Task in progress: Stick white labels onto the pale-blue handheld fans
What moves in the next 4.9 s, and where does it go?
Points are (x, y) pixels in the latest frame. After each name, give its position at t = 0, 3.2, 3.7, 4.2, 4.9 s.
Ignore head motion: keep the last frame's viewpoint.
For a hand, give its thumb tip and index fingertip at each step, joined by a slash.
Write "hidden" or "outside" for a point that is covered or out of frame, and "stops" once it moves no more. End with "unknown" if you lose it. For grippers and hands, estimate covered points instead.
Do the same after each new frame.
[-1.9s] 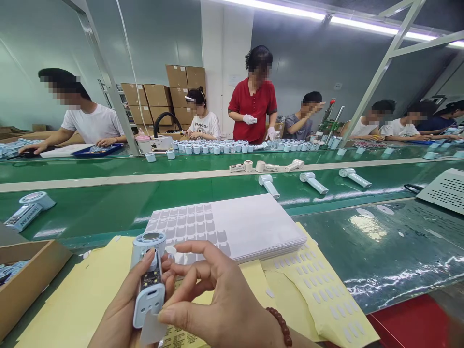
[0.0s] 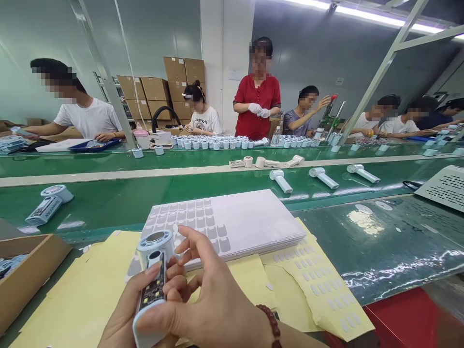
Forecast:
pale-blue handheld fan: (153, 285) (157, 182) stops
pale-blue handheld fan: (49, 204) hidden hidden (147, 221) (149, 271)
right hand: (118, 340)/(177, 230) (227, 233)/(218, 223) (224, 233)/(218, 213) (226, 228)/(219, 207) (135, 317)/(163, 240)

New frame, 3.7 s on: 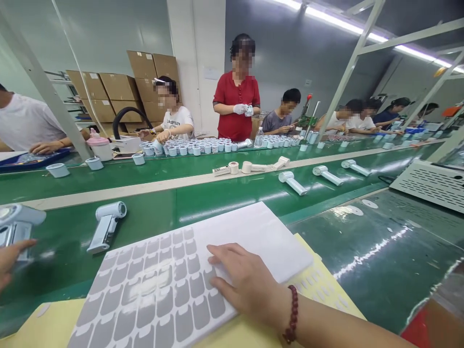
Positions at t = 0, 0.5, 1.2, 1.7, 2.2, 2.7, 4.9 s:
pale-blue handheld fan: hidden (74, 315) outside outside hidden outside hidden
right hand: (214, 279)/(204, 250) (217, 269)/(205, 242) unknown

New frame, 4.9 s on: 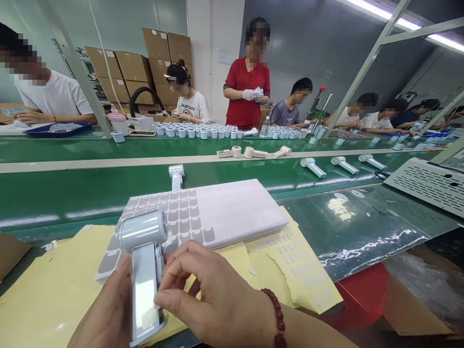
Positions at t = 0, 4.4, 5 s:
pale-blue handheld fan: (146, 274) (157, 171) (157, 171)
left hand: (138, 257)/(143, 250) (125, 252)/(138, 233) (119, 257)/(132, 242)
right hand: (154, 307)/(164, 306) (98, 336)/(149, 225) (106, 329)/(152, 227)

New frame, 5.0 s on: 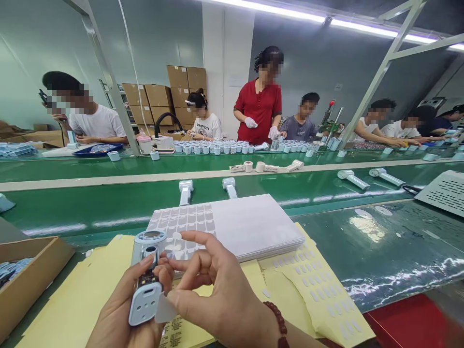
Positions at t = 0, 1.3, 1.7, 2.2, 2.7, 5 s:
pale-blue handheld fan: (147, 276) (146, 275) (146, 275) (144, 275) (144, 273) (149, 299)
white label: (165, 309) (149, 306) (148, 305) (147, 305) (145, 310) hidden
left hand: (147, 265)/(159, 251) (154, 265)/(155, 250) (155, 260)/(152, 253) (151, 261)/(155, 243) (150, 274)/(150, 259) (158, 279)/(165, 263)
right hand: (148, 324)/(178, 238) (135, 322)/(165, 243) (133, 320)/(163, 244) (135, 317)/(162, 245) (121, 321)/(154, 236) (155, 339)/(168, 334)

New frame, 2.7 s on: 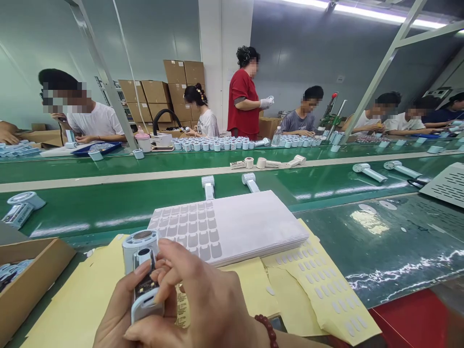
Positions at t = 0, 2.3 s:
pale-blue handheld fan: (144, 276) (150, 303)
left hand: (152, 275)/(151, 260) (159, 281)/(167, 263)
right hand: (120, 326)/(154, 237) (157, 343)/(170, 337)

